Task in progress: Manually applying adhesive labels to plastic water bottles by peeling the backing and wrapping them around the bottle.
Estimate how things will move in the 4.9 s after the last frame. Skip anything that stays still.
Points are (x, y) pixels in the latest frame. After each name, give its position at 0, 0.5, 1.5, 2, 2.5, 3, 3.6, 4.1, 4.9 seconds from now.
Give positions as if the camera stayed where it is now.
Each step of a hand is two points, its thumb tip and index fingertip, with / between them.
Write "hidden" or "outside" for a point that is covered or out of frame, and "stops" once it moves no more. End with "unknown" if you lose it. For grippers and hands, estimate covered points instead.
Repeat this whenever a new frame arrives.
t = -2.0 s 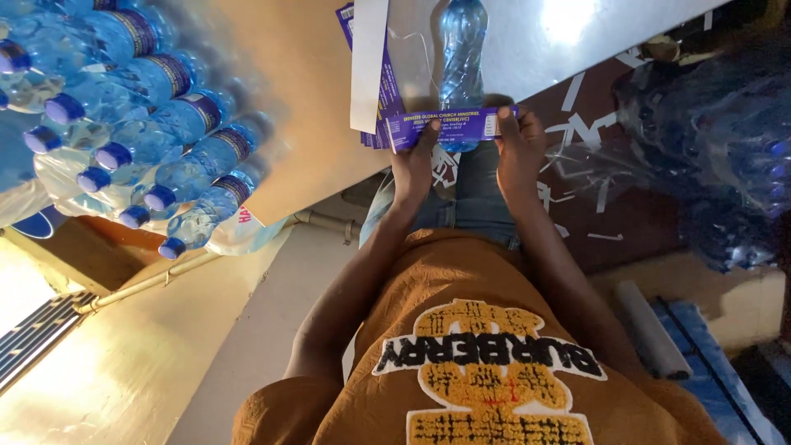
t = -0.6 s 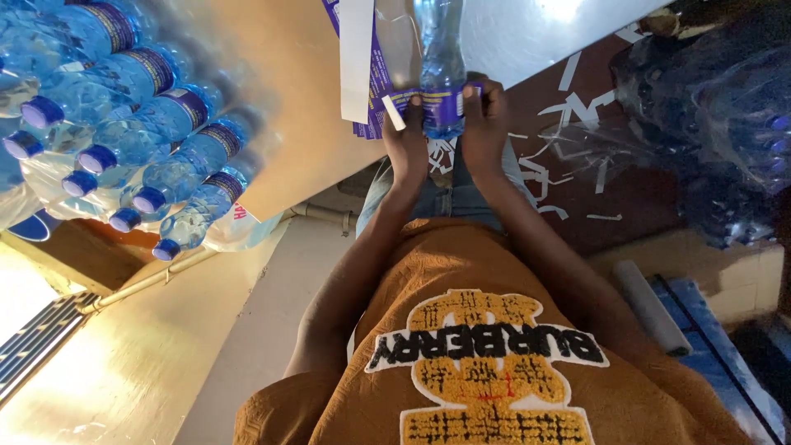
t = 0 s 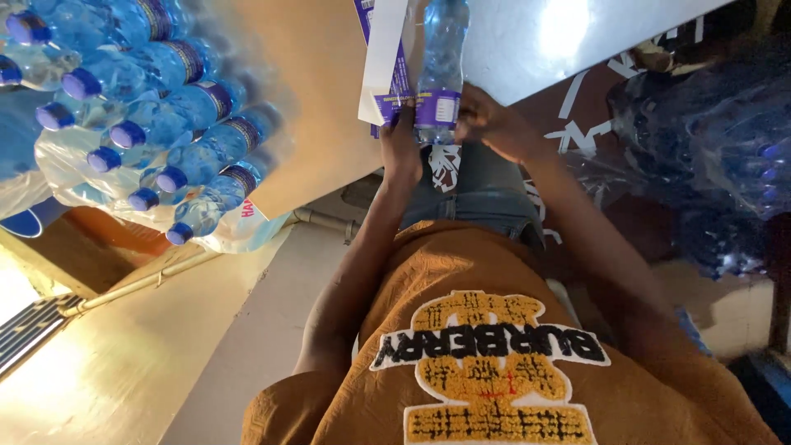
blue plastic water bottle: (442, 64) (468, 62) (481, 144) (246, 50) hidden hidden hidden hidden hidden
purple adhesive label: (426, 109) (414, 112) (428, 189) (241, 81) hidden hidden hidden hidden hidden
purple adhesive label: (382, 56) (382, 56) (382, 56) (382, 56) (382, 56) (382, 56) (395, 44) (379, 51) (353, 117)
left hand: (411, 102)/(417, 98) (443, 124)/(421, 88) (424, 199)/(418, 153) (278, 175)/(286, 164) (286, 221)/(292, 215) (286, 185)/(294, 179) (374, 85)/(351, 54) (345, 49)/(341, 25) (325, 134)/(313, 117)
right hand: (456, 106)/(451, 66) (536, 24)/(456, 19) (562, 77)/(487, 83) (243, 74)/(241, 14) (194, 5)/outside (256, 4)/(245, 1) (389, 22)/(402, 19) (390, 65)/(391, 63) (366, 143)/(363, 144)

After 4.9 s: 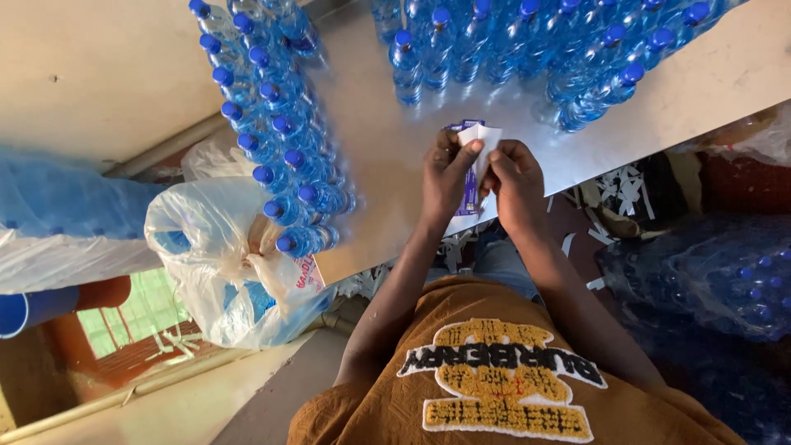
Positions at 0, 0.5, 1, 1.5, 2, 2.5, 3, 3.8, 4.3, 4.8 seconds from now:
blue plastic water bottle: (597, 103) (597, 103) (597, 103) (597, 103) (597, 103) (597, 103) (614, 100) (542, 137) stops
purple adhesive label: (480, 148) (674, 150) (507, 176) (512, 177) (470, 120) (554, 165) (595, 198) (528, 181) stops
white backing strip: hidden (528, 236) (393, 171) stops
left hand: (475, 141)/(462, 139) (529, 217)/(515, 219) (541, 185)/(545, 175) (544, 183)/(546, 170) (458, 119)/(456, 114) (577, 210)/(577, 174) (618, 120)/(597, 85) (548, 176)/(528, 167) (535, 158)/(523, 151) (537, 149)/(529, 146)
right hand: (496, 151)/(492, 154) (689, 165)/(693, 155) (556, 185)/(557, 178) (559, 188)/(564, 170) (548, 241)/(548, 245) (592, 206)/(597, 204) (644, 227)/(646, 225) (573, 169)/(573, 177) (572, 164)/(571, 171) (569, 170)/(568, 176)

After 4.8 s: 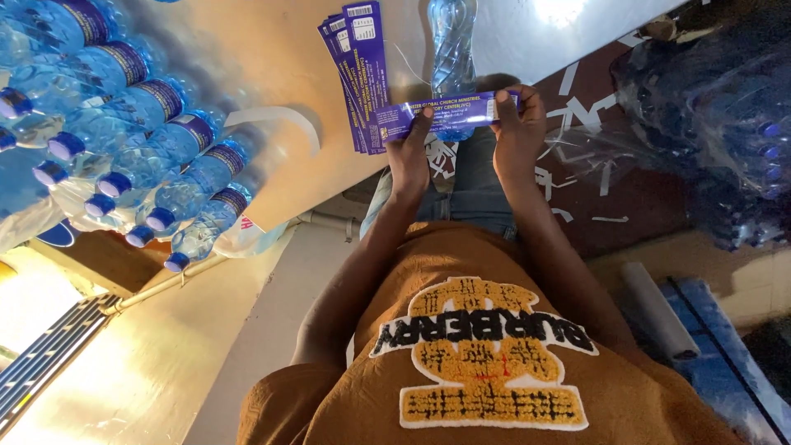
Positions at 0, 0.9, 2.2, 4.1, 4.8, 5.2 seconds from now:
blue plastic water bottle: (452, 52) (421, 59) (464, 197) hidden hidden hidden
purple adhesive label: (445, 114) (424, 112) (382, 233) hidden hidden hidden
purple adhesive label: (370, 74) (370, 74) (370, 74) (370, 74) (370, 94) (313, 178)
white backing strip: (279, 115) (279, 115) (279, 115) (339, 221) hidden hidden
left hand: (432, 104)/(421, 96) (412, 112)/(414, 102) (383, 232)/(369, 192) (348, 229)/(328, 219) (347, 226)/(347, 207) (288, 203)/(301, 170)
right hand: (504, 91)/(507, 91) (458, 84)/(447, 76) (510, 175)/(431, 182) (87, 60)/(86, 39) (377, 57)/(378, 50) (344, 157)/(329, 152)

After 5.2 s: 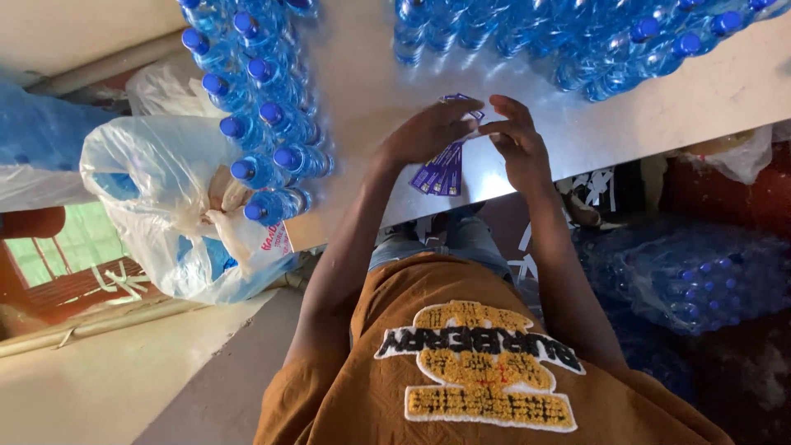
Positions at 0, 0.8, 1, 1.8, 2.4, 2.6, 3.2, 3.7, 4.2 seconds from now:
blue plastic water bottle: hidden hidden hidden (641, 76) (641, 76) (641, 76) (594, 73) (553, 133) (553, 133)
purple adhesive label: (447, 151) (499, 143) (580, 145) (511, 170) (518, 112) (541, 163) (567, 208) (506, 188) (502, 192)
left hand: (473, 125)/(482, 113) (518, 148)/(515, 138) (495, 142)/(489, 146) (567, 206)/(569, 200) (555, 162)/(544, 138) (577, 211)/(575, 175) (594, 98)/(580, 68) (545, 177)/(527, 152) (526, 162)/(514, 151)
right hand: (496, 128)/(485, 123) (530, 149)/(525, 157) (634, 168)/(650, 163) (580, 209)/(573, 198) (541, 228)/(532, 226) (584, 198)/(582, 200) (649, 222)/(648, 217) (575, 174)/(580, 175) (567, 171)/(567, 172)

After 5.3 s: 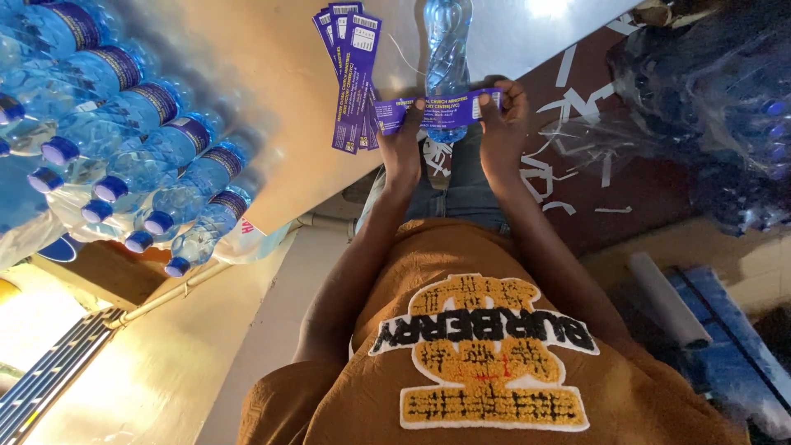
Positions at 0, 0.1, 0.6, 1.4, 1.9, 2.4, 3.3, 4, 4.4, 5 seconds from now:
blue plastic water bottle: (446, 56) (445, 58) (411, 60) (375, 89) (391, 179) (300, 235) hidden hidden hidden hidden
purple adhesive label: (440, 111) (437, 113) (413, 110) (350, 118) (372, 193) (324, 238) hidden hidden hidden hidden
purple adhesive label: (356, 82) (356, 82) (356, 82) (356, 82) (356, 82) (356, 82) (356, 82) (358, 69) (292, 158) (309, 153)
left hand: (422, 103)/(396, 82) (419, 103)/(397, 85) (396, 104)/(400, 96) (361, 122)/(355, 82) (369, 202)/(355, 153) (294, 229)/(296, 200) (248, 238)/(258, 223) (275, 180)/(279, 169) (268, 137)/(274, 111) (307, 191)/(293, 158)
right hand: (485, 94)/(496, 86) (478, 94)/(488, 86) (441, 81)/(437, 80) (401, 62)/(361, 46) (497, 68)/(380, 94) (384, 167)/(294, 152) (131, 53)/(120, 27) (375, 20)/(380, 9) (335, 115)/(315, 115) (318, 164)/(317, 158)

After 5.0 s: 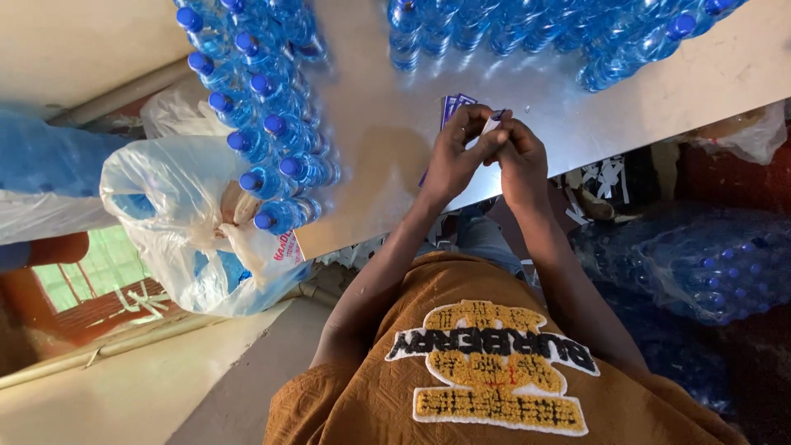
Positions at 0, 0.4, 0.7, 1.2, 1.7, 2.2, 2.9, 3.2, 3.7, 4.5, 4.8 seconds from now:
blue plastic water bottle: hidden hidden hidden (625, 66) (625, 66) (625, 66) (544, 123) (527, 139) (551, 114) (551, 114) (540, 123)
purple adhesive label: (494, 121) (600, 132) (725, 116) (558, 182) (499, 101) (602, 159) (568, 195) (515, 172) (518, 172) (509, 178) (501, 180)
white backing strip: hidden (490, 163) (527, 220) hidden hidden hidden hidden hidden hidden hidden hidden
left hand: (500, 132)/(492, 115) (494, 163)/(483, 159) (500, 217)/(498, 215) (556, 181)/(561, 174) (498, 106)/(492, 105) (603, 179)/(597, 140) (564, 128)/(534, 134) (533, 166)/(510, 150) (531, 150)/(525, 149) (525, 151)/(519, 148) (504, 162)/(500, 160)
right hand: (496, 130)/(489, 132) (655, 140)/(671, 142) (691, 168)/(694, 167) (569, 183)/(566, 175) (531, 224)/(532, 227) (627, 195)/(633, 197) (616, 187)/(614, 190) (566, 159)/(565, 166) (566, 156)/(564, 168) (547, 166)/(546, 176) (535, 160)/(534, 169)

